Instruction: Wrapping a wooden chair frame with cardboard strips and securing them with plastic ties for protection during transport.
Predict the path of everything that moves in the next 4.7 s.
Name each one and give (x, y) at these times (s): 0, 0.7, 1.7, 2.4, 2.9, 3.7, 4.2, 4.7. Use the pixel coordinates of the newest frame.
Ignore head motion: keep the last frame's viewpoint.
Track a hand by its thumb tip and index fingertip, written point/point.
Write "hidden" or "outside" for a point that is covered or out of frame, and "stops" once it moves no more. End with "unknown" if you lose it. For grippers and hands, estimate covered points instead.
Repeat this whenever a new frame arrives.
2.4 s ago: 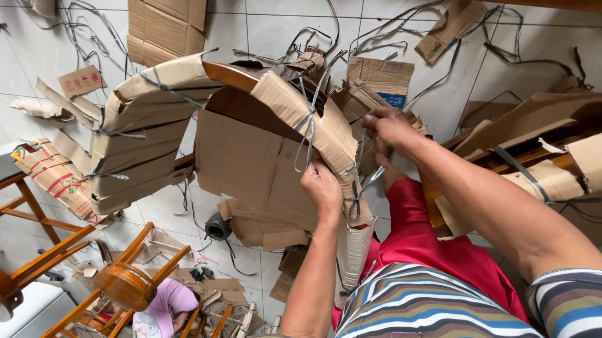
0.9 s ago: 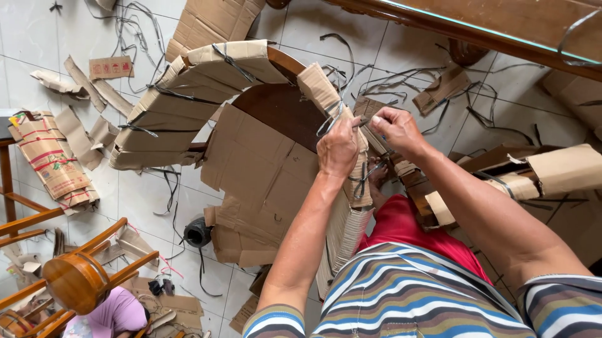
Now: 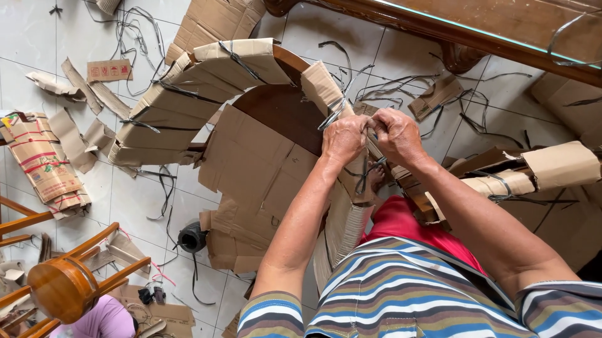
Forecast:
dark grey plastic tie strip: (370, 127) (361, 124) (358, 122) stops
left hand: (363, 125)/(367, 130) (363, 117)/(364, 127) (348, 104)/(357, 102) (351, 127)/(355, 122) (352, 127)/(353, 126) (359, 129)/(360, 129) (359, 128)/(359, 129) (354, 126)/(352, 126)
right hand: (370, 121)/(373, 128) (363, 131)/(359, 124) (343, 127)/(345, 135) (360, 118)/(356, 123) (362, 116)/(359, 117) (351, 122)/(354, 122) (360, 117)/(354, 117) (359, 119)/(357, 114)

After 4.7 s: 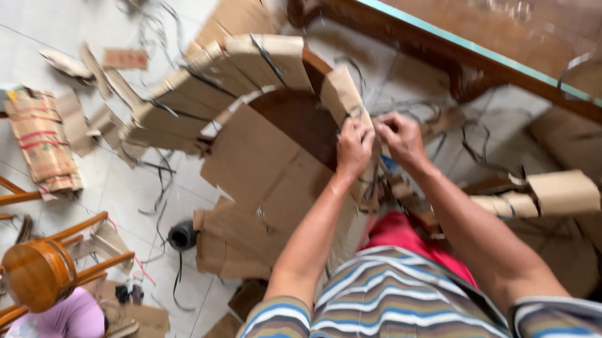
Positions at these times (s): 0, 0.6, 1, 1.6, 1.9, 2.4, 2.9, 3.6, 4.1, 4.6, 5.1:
dark grey plastic tie strip: (373, 129) (373, 133) (366, 135) (366, 142) (363, 149) (355, 159) (354, 160) (362, 163) (361, 171) (374, 174) (373, 162)
left hand: (372, 132)/(370, 132) (366, 129)/(350, 129) (347, 127)/(359, 134) (371, 117)/(374, 130) (371, 121)/(374, 135) (347, 138)/(352, 150) (346, 140)/(350, 152) (340, 139)/(347, 151) (334, 140)/(342, 152) (329, 133)/(337, 145) (356, 104)/(366, 119)
right hand: (378, 126)/(377, 121) (385, 128)/(382, 126) (382, 131)/(379, 127) (381, 135)/(379, 133) (382, 136)/(380, 135) (383, 135)/(380, 135) (382, 135)/(380, 134) (390, 132)/(389, 125) (389, 128)/(384, 126) (377, 138)/(376, 144) (393, 130)/(389, 129)

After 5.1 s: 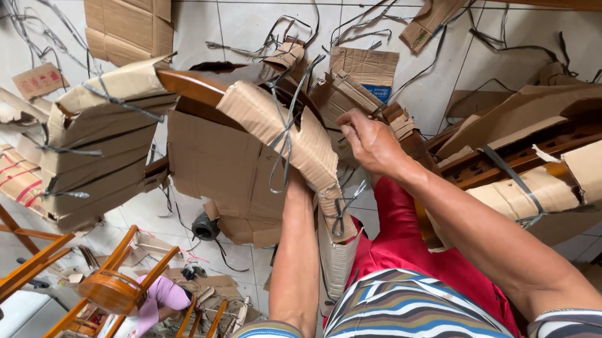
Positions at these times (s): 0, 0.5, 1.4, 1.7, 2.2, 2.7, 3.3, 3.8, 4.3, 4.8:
dark grey plastic tie strip: (329, 186) (326, 185) (329, 184) (327, 188) (324, 180) (331, 167) (320, 150) (322, 150) (321, 147) (316, 145)
left hand: (278, 117)/(306, 116) (259, 140)/(297, 130) (270, 157)/(275, 153) (267, 156)/(278, 149) (272, 156)/(273, 153) (330, 166)/(317, 155) (331, 158)/(324, 159) (327, 152)/(328, 151) (333, 154)/(331, 152) (335, 155)/(331, 156)
right hand: (344, 128)/(339, 124) (341, 153)/(330, 170) (343, 144)/(332, 154) (325, 185)/(334, 187) (330, 167)/(340, 173) (331, 152)/(340, 156) (335, 137)/(341, 147) (356, 136)/(348, 131) (339, 156)/(330, 143) (334, 152)/(322, 144)

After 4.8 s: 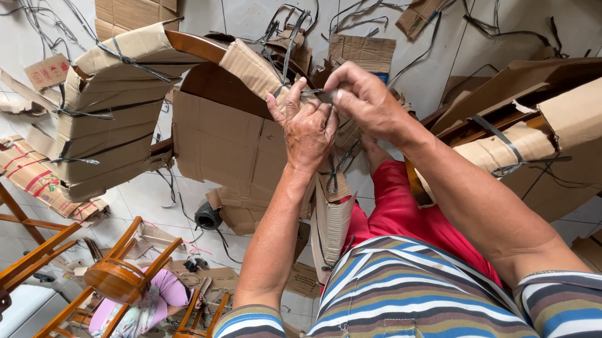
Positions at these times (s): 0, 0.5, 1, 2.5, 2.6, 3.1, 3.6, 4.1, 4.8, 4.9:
dark grey plastic tie strip: (317, 94) (323, 99) (321, 90) (328, 130) (328, 129) (328, 125) (327, 129) stops
left hand: (334, 106)/(331, 109) (333, 106)/(332, 106) (332, 105)/(327, 112) (322, 105)/(319, 114) (322, 105)/(318, 113) (319, 105)/(317, 115) (316, 106)/(316, 102) (322, 135)/(317, 129) (326, 132)/(326, 132) (326, 131)/(327, 133)
right hand: (333, 95)/(322, 88) (331, 95)/(331, 98) (330, 93)/(329, 92) (328, 112)/(331, 118) (330, 111)/(329, 115) (327, 116)/(322, 117) (336, 118)/(334, 122) (330, 123)/(333, 132) stops

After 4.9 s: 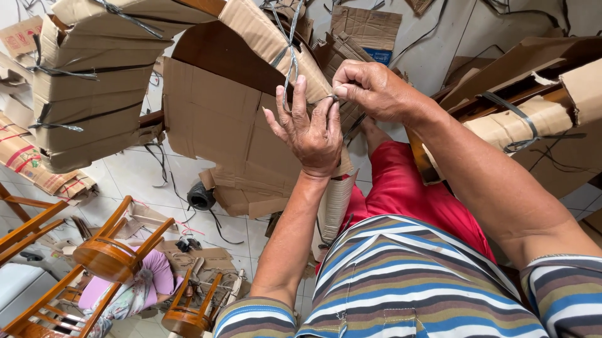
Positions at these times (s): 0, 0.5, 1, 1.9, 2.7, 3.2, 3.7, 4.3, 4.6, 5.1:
dark grey plastic tie strip: (332, 97) (322, 96) (313, 103) (317, 100) (312, 106) (319, 105) (327, 102) (324, 96) (332, 89) (332, 93)
left hand: (332, 98)/(332, 100) (310, 111)/(315, 115) (308, 110)/(308, 112) (302, 106)/(308, 116) (292, 101)/(301, 112) (297, 100)/(308, 111) (318, 108)/(318, 99) (313, 100)/(314, 102) (326, 85)/(325, 88) (327, 86)/(332, 88)
right hand: (336, 90)/(342, 96) (336, 72)/(350, 79) (330, 73)/(335, 86) (327, 55)/(335, 65) (318, 71)/(324, 93) (330, 57)/(338, 78) (338, 78)/(331, 92) (346, 63)/(346, 81) (339, 67)/(343, 78) (335, 72)/(341, 93)

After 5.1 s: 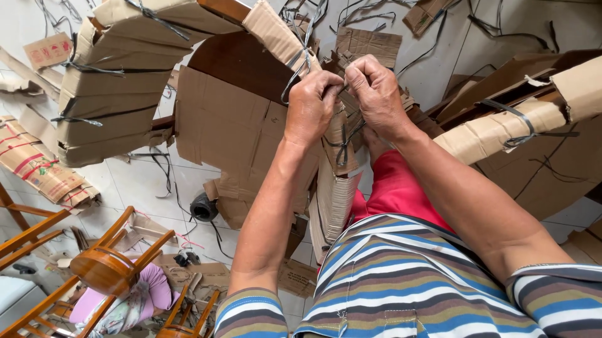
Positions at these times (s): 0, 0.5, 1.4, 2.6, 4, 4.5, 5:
dark grey plastic tie strip: (343, 88) (345, 87) (339, 92) (343, 106) (341, 104) (337, 100) (338, 100)
left hand: (338, 83)/(343, 85) (341, 85)/(343, 90) (334, 89)/(328, 72) (332, 100)/(322, 76) (332, 101)/(322, 80) (327, 100)/(318, 81) (327, 99)/(331, 96)
right hand: (347, 68)/(352, 88) (351, 71)/(343, 67) (340, 91)/(341, 82) (342, 91)/(336, 88) (339, 92)/(333, 89) (341, 93)/(335, 93) (343, 97)/(336, 97)

